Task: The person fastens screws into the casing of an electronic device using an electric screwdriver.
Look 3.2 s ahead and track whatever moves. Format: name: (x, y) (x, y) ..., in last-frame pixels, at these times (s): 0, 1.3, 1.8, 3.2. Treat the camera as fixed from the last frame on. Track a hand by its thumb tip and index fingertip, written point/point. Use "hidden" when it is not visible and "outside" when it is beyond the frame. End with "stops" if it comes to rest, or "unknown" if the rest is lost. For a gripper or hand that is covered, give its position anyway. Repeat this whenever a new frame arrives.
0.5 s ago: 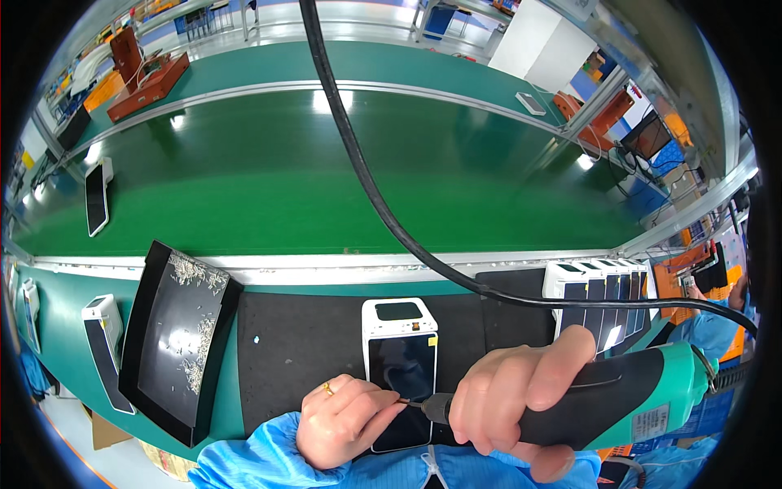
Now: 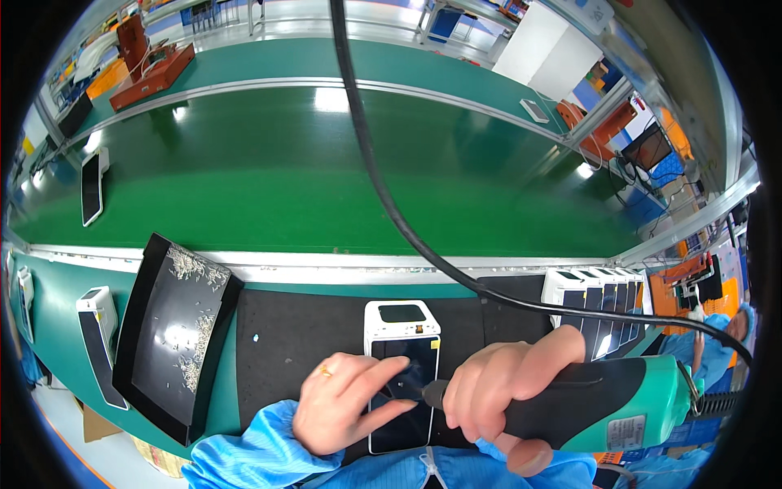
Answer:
green and black electric screwdriver: (586, 403) (502, 380) (572, 340) (664, 381)
white handheld terminal with black screen: (403, 369) (394, 371) (399, 373) (241, 180)
left hand: (404, 402)/(401, 364) (395, 406)/(369, 404) (388, 398)/(374, 392) (548, 337)/(543, 343)
right hand: (501, 484)/(512, 387) (389, 412)/(426, 336) (528, 393)/(522, 294) (656, 396)/(654, 358)

